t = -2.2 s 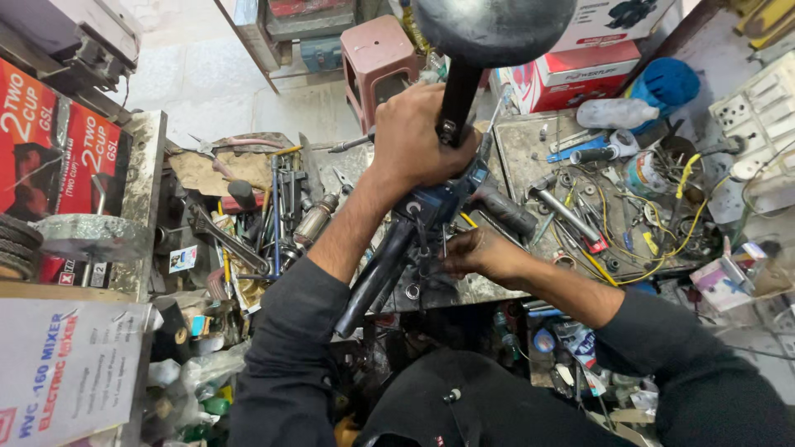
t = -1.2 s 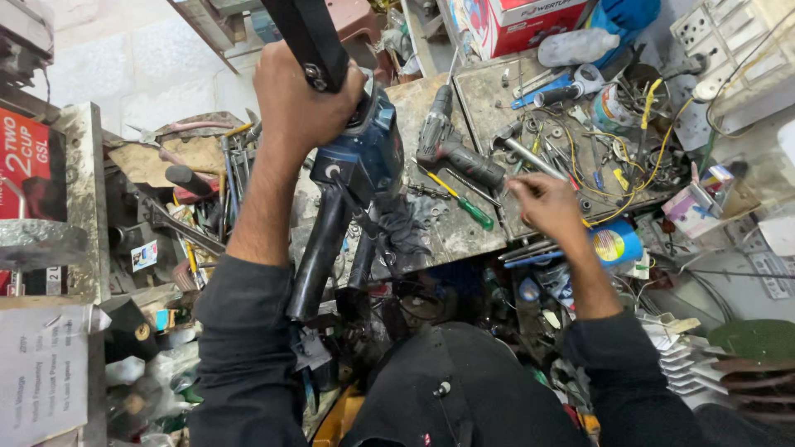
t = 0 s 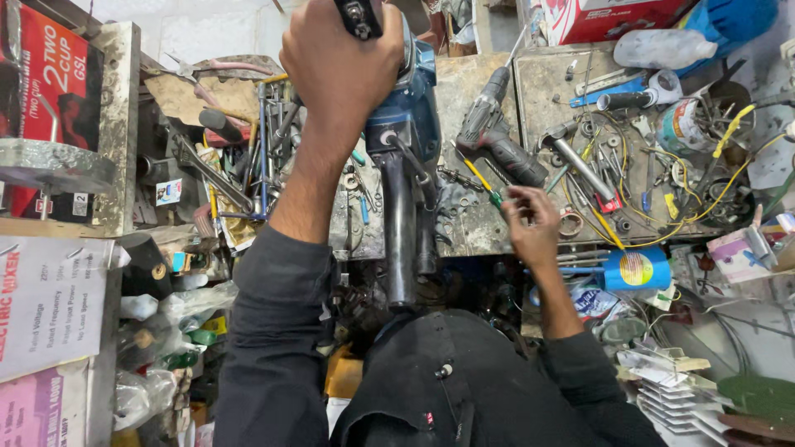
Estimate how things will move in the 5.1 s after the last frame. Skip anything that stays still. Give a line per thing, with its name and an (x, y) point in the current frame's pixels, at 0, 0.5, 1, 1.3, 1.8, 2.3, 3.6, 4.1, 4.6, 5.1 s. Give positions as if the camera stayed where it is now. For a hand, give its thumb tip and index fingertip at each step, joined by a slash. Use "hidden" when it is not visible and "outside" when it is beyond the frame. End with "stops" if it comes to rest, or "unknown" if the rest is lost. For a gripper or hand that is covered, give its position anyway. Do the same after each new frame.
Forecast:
blue electric mixer drill with black handles: (404, 109) (427, 95) (409, 142) (388, 188) (407, 206) (445, 180) (435, 179) stops
left hand: (386, 1)/(355, 4) outside (416, 115)/(373, 63) (380, 193)/(342, 158) (431, 264)/(368, 221) (470, 229)/(441, 198) (398, 187)/(388, 175) (380, 163)/(382, 164) (400, 191)/(386, 174) (405, 214)/(405, 203)
right hand: (503, 204)/(510, 188) (450, 217)/(481, 145) (569, 130)/(539, 116) (529, 112)/(521, 118) (453, 80)/(453, 76) (426, 119)/(432, 102) (442, 181)/(448, 131) (476, 221)/(476, 206) (480, 230)/(480, 218) (503, 227)/(510, 200)

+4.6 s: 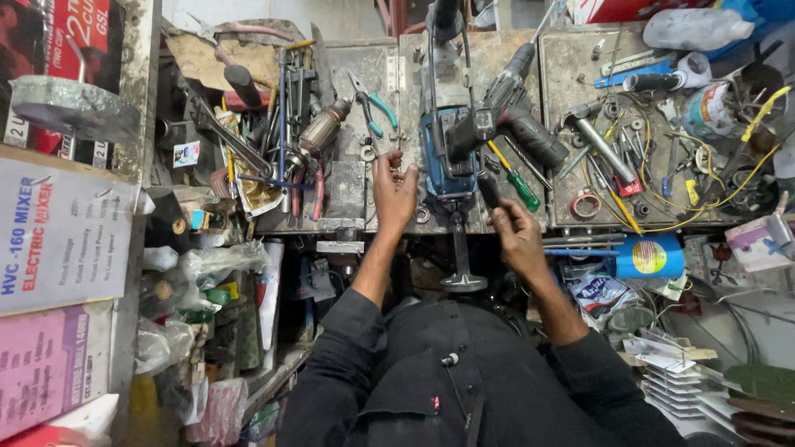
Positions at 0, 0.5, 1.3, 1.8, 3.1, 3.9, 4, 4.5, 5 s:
grey cloth rag: hidden hidden hidden (404, 169) (448, 181) (435, 198) (435, 184) (450, 190) (386, 187)
left hand: (414, 168)/(401, 151) (417, 193)/(418, 182) (408, 182)/(404, 169) (386, 164)/(374, 163) (496, 225)/(485, 175) (470, 218)/(478, 193) (477, 212)/(480, 192) (437, 176)/(431, 159) (386, 167)/(402, 153)
right hand: (493, 211)/(493, 200) (515, 210)/(524, 183) (504, 190)/(525, 164) (511, 89)/(517, 87) (489, 195)/(453, 166) (446, 250)/(451, 180) (441, 234)/(441, 185) (477, 169)/(430, 168) (478, 170)/(426, 164)

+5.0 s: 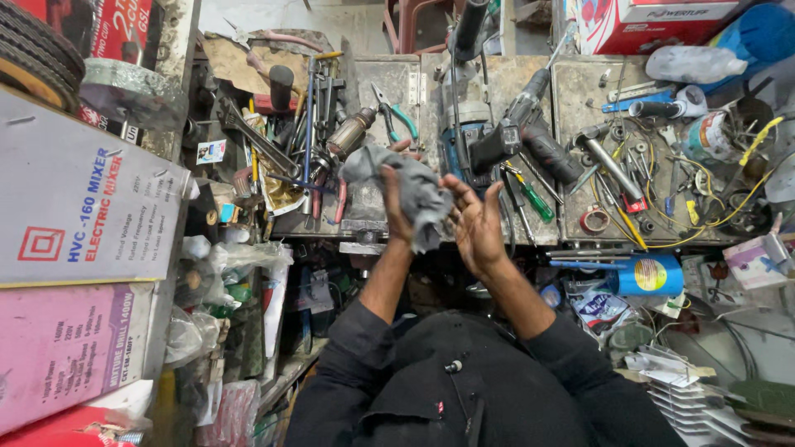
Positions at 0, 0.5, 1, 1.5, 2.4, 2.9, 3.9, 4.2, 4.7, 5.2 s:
blue electric mixer drill with black handles: (467, 151) (467, 151) (467, 151) (467, 151) (467, 151) (467, 151) (467, 151) (470, 163) (458, 171) (459, 172)
grey cloth rag: (407, 192) (447, 210) (460, 230) (491, 247) (464, 264) (508, 215) (531, 222) (528, 131) (445, 90) (451, 117)
left hand: (406, 173)/(421, 162) (464, 205)/(470, 201) (491, 193)/(507, 183) (512, 229)/(506, 180) (472, 277)/(491, 261) (488, 275)/(495, 209) (501, 202)/(497, 173) (503, 128)/(487, 131) (433, 145)/(426, 149) (432, 146)/(425, 149)
right hand: (496, 180)/(442, 174) (461, 206)/(491, 172) (460, 244)/(472, 217) (520, 208)/(496, 204) (482, 276)/(441, 231) (516, 240)/(513, 205) (552, 215)/(543, 204) (516, 135)/(514, 112) (424, 102)/(434, 63) (451, 134)/(436, 103)

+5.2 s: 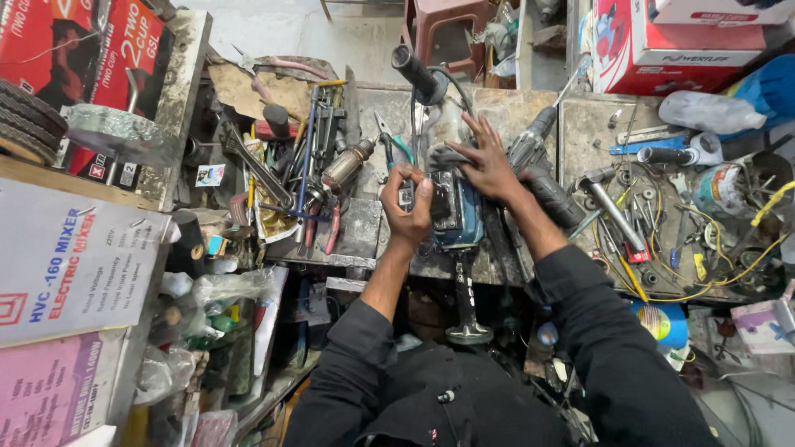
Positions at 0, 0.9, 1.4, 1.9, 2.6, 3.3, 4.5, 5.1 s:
grey cloth rag: (450, 154) (456, 118) (523, 214) (557, 225) stops
small carbon brush with spring: hidden hidden hidden hidden hidden (436, 278) (478, 214) (481, 225)
left hand: (428, 181)/(421, 184) (417, 176)/(412, 180) (418, 173)/(410, 176) (506, 188)/(482, 173) (563, 190)/(544, 161) (459, 181)/(448, 177) (404, 173)/(395, 171) (406, 180)/(397, 176)
right hand: (453, 163)/(439, 132) (460, 120)/(473, 93) (538, 213)/(543, 185) (545, 223)/(565, 200) (401, 196)/(407, 183) (429, 278)/(433, 266) (469, 209)/(467, 208) (483, 220)/(471, 210)

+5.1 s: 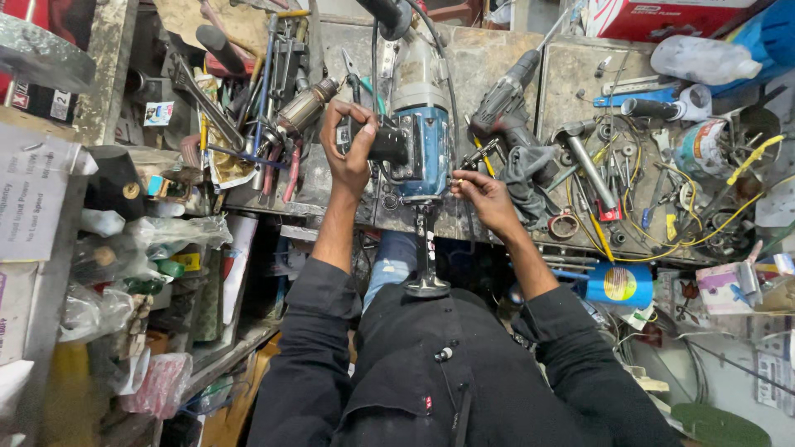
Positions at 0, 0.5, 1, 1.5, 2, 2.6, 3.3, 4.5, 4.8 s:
small carbon brush with spring: (455, 181) (453, 182) (473, 182) (497, 209) (460, 183) stops
right hand: (457, 176)/(446, 166) (457, 174)/(447, 168) (486, 172)/(474, 168) (518, 205)/(508, 198) (470, 169)/(461, 166) (461, 168)/(454, 164) (453, 177)/(456, 169) (448, 173)/(447, 172) (447, 174)/(448, 173)

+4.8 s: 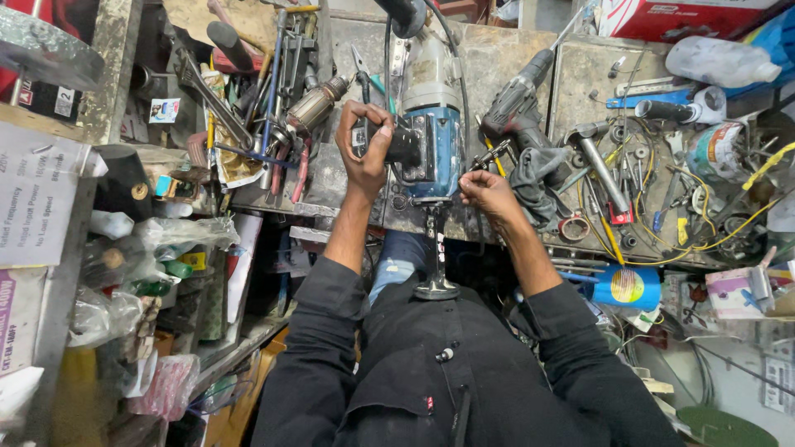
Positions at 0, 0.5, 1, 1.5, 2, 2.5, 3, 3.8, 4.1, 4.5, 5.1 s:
small black brush cap: hidden hidden hidden hidden hidden (465, 180) (448, 183) (446, 189) stops
left hand: (385, 127)/(375, 124) (445, 128)/(437, 120) (531, 134)/(519, 105) (524, 140)/(510, 116) (441, 139)/(432, 127) (339, 135)/(333, 125) (338, 131)/(333, 122) (371, 115)/(363, 106) stops
right hand: (455, 174)/(456, 173) (470, 173)/(466, 171) (399, 199)/(397, 185) (363, 119)/(354, 112) (403, 205)/(397, 199) (468, 178)/(463, 170) (447, 174)/(442, 169) (440, 178)/(442, 175) (440, 177)/(440, 173) (443, 185)/(443, 175) (445, 185)/(454, 187)

